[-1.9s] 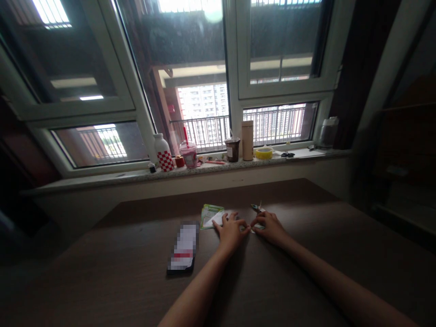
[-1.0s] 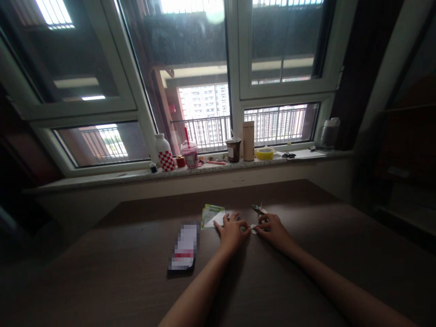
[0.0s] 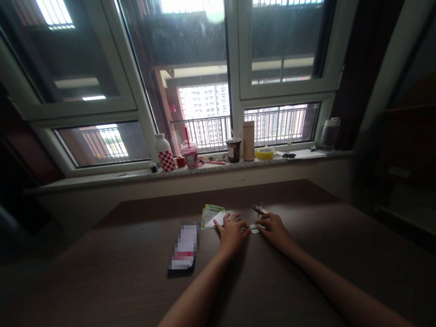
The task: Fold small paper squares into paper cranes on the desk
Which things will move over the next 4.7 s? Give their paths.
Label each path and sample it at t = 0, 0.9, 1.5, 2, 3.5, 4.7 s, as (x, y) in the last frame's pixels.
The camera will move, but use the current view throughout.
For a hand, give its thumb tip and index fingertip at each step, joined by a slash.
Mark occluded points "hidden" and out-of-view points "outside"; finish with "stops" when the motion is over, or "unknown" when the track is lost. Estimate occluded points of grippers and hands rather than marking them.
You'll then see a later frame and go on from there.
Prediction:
right hand: (257, 227)/(254, 223) (254, 229)/(253, 227) (259, 230)/(252, 230) (253, 232)/(251, 233) (253, 229)/(253, 230) (253, 229)/(254, 229)

